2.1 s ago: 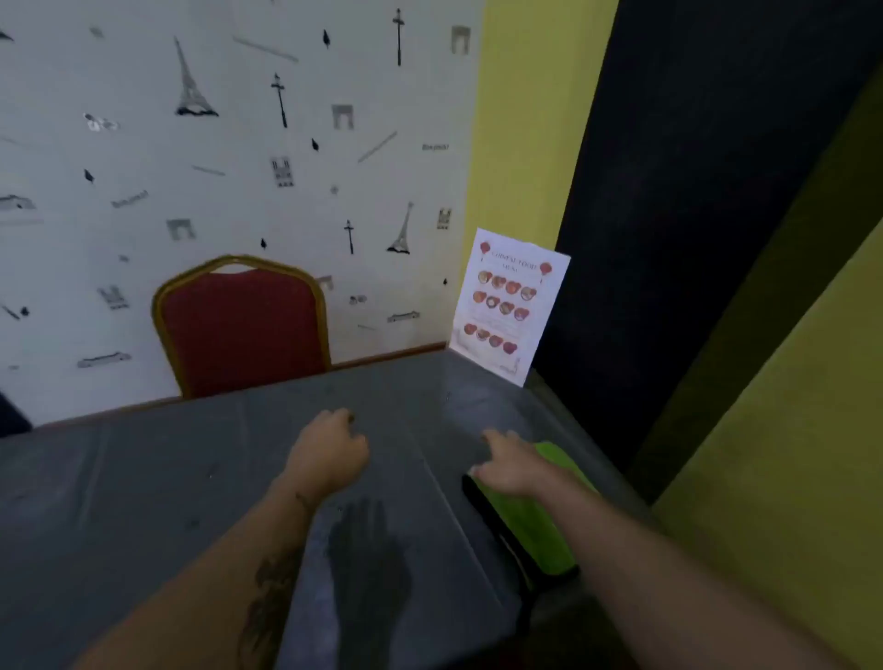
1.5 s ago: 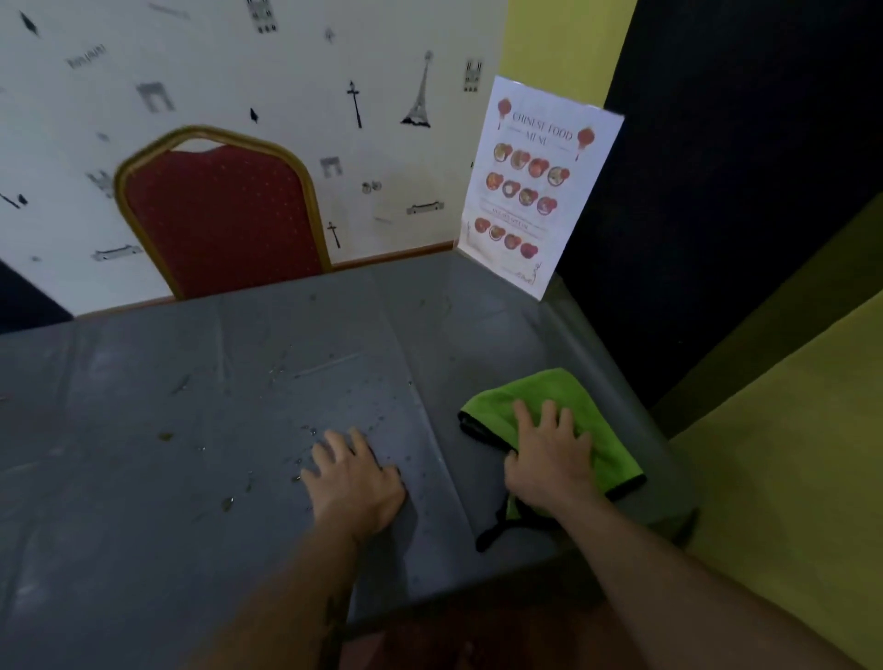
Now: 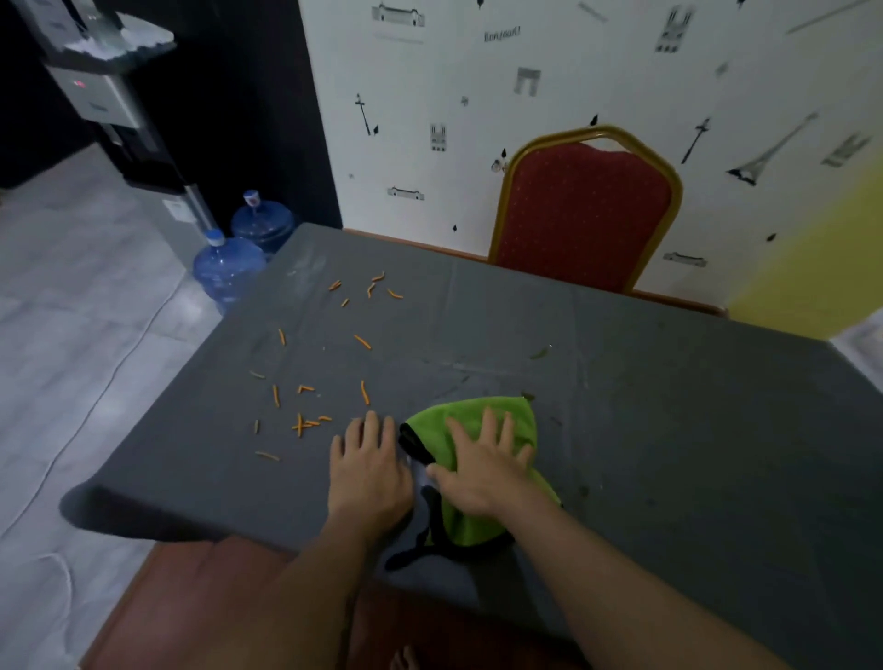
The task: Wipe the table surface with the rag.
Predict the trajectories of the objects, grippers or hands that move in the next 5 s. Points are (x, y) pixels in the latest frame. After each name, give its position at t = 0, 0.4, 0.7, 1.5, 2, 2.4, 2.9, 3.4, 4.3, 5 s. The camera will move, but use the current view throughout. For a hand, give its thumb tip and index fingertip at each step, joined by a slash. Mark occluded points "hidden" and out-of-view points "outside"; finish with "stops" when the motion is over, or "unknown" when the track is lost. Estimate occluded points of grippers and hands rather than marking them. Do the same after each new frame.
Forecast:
green rag with black trim: (476, 467) (485, 459) (581, 484) (577, 492) (454, 415) (521, 432) (624, 510) (623, 523) (694, 473) (812, 477)
left hand: (402, 465)/(385, 441) (398, 468)/(383, 431) (397, 467)/(384, 427) (397, 468)/(382, 430) (397, 467)/(370, 425) (397, 466)/(371, 425) (397, 469)/(370, 428) (533, 451)/(509, 417) stops
right hand: (431, 466)/(453, 417) (469, 457)/(466, 411) (571, 471)/(591, 432) (572, 481)/(575, 438) (451, 411)/(436, 371) (509, 427)/(504, 391) (618, 510)/(618, 467) (578, 578)/(572, 509) (655, 503)/(624, 453) (776, 473)/(757, 429)

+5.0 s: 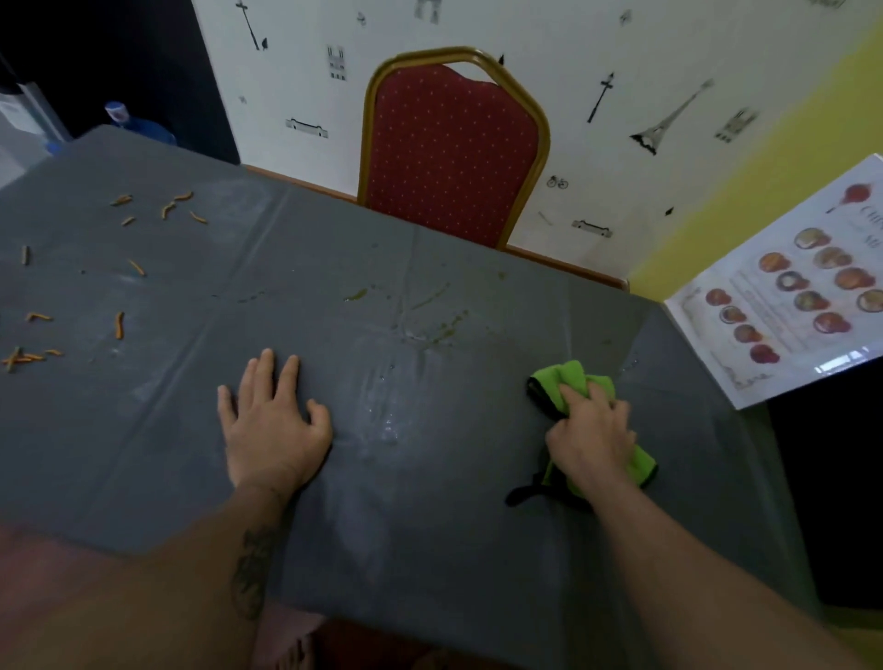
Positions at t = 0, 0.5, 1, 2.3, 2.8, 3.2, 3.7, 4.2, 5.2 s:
green rag with black trim: (586, 428) (438, 517) (528, 567) (489, 383) (547, 387) (636, 389) (531, 361) (594, 346) (406, 344)
left hand: (310, 403)/(289, 361) (310, 404)/(289, 363) (311, 408)/(289, 363) (312, 402)/(289, 361) (422, 368)/(375, 342) (425, 368)/(373, 345) (425, 367)/(374, 342) (428, 365)/(374, 340) (268, 334)/(230, 307)
right hand: (565, 425)/(561, 382) (411, 544)/(422, 474) (500, 558)/(521, 499) (475, 388)/(459, 341) (532, 394)/(513, 355) (626, 387)/(620, 349) (513, 369)/(496, 334) (574, 336)/(571, 313) (385, 338)/(373, 306)

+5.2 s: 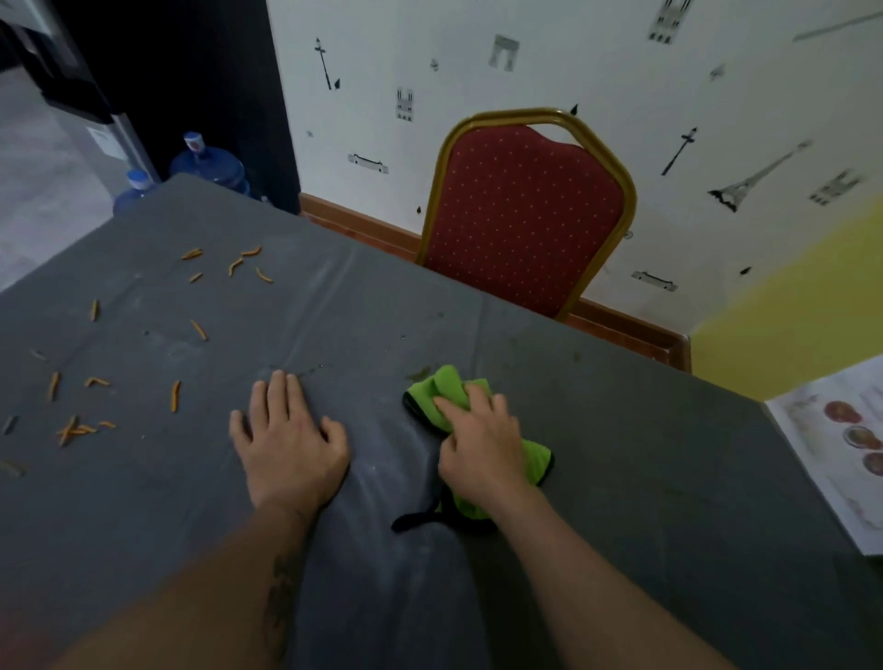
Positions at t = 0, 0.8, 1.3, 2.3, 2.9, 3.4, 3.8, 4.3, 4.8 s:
green rag with black trim: (472, 442) (481, 383) (563, 399) (471, 350) (439, 360) (400, 408) (360, 397) (423, 388) (417, 403)
left hand: (325, 419)/(287, 381) (325, 422)/(287, 383) (325, 426)/(287, 387) (280, 352)/(279, 318) (266, 355)/(281, 322) (261, 353)/(280, 325) (265, 355)/(281, 324) (267, 351)/(281, 319) (263, 356)/(278, 328)
right hand: (450, 435)/(438, 392) (464, 378)/(454, 350) (560, 383)/(571, 360) (449, 336)/(456, 325) (431, 346)/(440, 318) (396, 404)/(378, 384) (337, 401)/(330, 360) (404, 371)/(410, 336) (395, 396)/(423, 360)

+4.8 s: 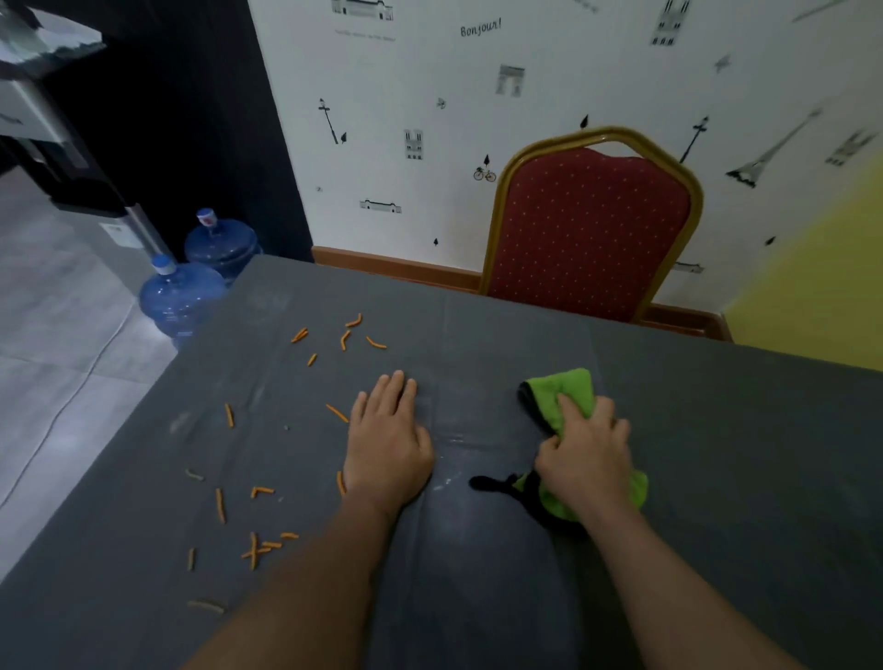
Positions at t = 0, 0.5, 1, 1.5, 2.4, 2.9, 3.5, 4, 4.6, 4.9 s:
green rag with black trim: (577, 445) (461, 449) (439, 337) (373, 344) (420, 329) (380, 414) (380, 468) (410, 605) (266, 626) (282, 510)
orange stick-shaped debris: (276, 456) (276, 456) (276, 456) (288, 446) (290, 473) (290, 473) (279, 478) (277, 475) (279, 465) (266, 435)
left hand: (415, 429)/(407, 395) (294, 373)/(307, 347) (191, 389)/(188, 355) (188, 383)/(187, 352) (190, 385)/(188, 354) (189, 395)/(191, 364) (192, 397)/(190, 362) (195, 399)/(189, 362) (195, 405)/(194, 362) (193, 399)/(195, 357)
right hand: (553, 442)/(565, 399) (447, 440)/(447, 398) (418, 341)/(426, 297) (365, 361)/(335, 333) (413, 331)/(384, 299) (377, 420)/(365, 372) (369, 452)/(407, 409) (395, 589)/(450, 535) (256, 589)/(321, 578) (283, 491)/(341, 475)

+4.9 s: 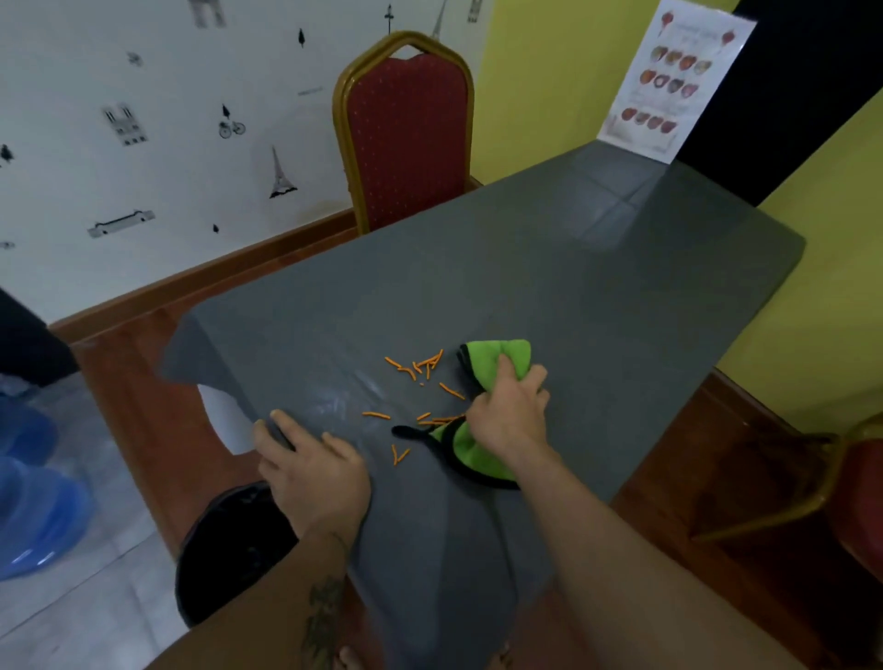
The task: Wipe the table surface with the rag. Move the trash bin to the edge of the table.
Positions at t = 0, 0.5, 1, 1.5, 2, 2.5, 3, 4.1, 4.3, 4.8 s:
green rag with black trim: (494, 410) (507, 433) (509, 360) (456, 379) (527, 408) (531, 392) (552, 401) hidden hidden hidden
left hand: (329, 440)/(279, 419) (330, 441)/(281, 420) (329, 439)/(279, 419) (329, 439)/(279, 418) (335, 437)/(285, 416) (330, 444)/(279, 423) (329, 440)/(278, 420) (138, 608)/(151, 598) (172, 604)/(183, 606) (174, 606)/(171, 616)
right hand: (490, 397)/(503, 360) (486, 427)/(503, 394) (506, 363)/(501, 326) (464, 379)/(434, 342) (508, 412)/(508, 374) (521, 384)/(517, 347) (521, 431)/(516, 362) (244, 570)/(252, 539) (293, 561)/(314, 533) (301, 551)/(311, 540)

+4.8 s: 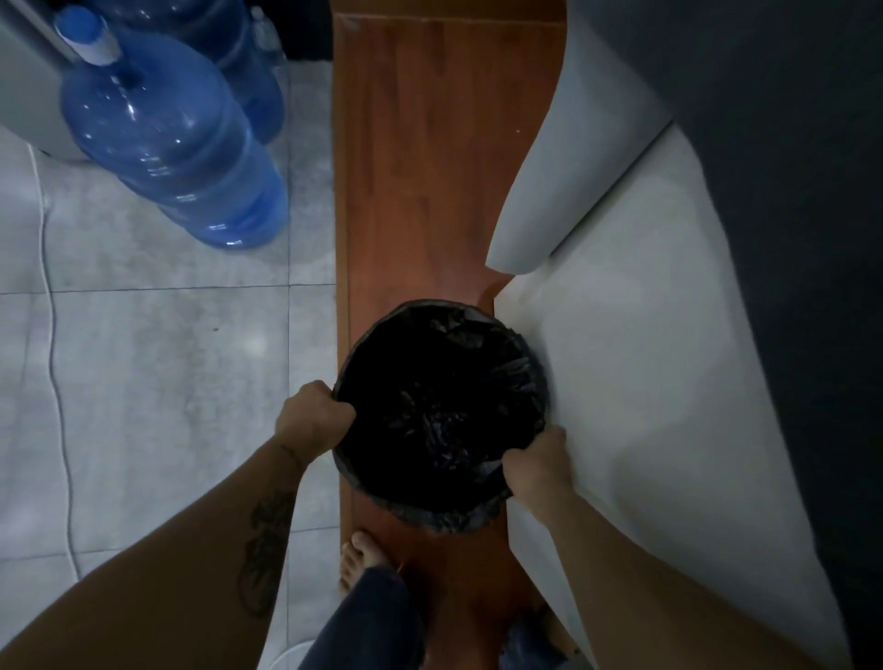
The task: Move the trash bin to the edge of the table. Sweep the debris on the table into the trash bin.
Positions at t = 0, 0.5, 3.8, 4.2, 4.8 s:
trash bin with black liner: (441, 412) (405, 403) hidden hidden (653, 621)
left hand: (349, 412)/(338, 416) (204, 412)/(220, 425) unknown
right hand: (513, 456)/(522, 444) (588, 466)/(565, 438) unknown

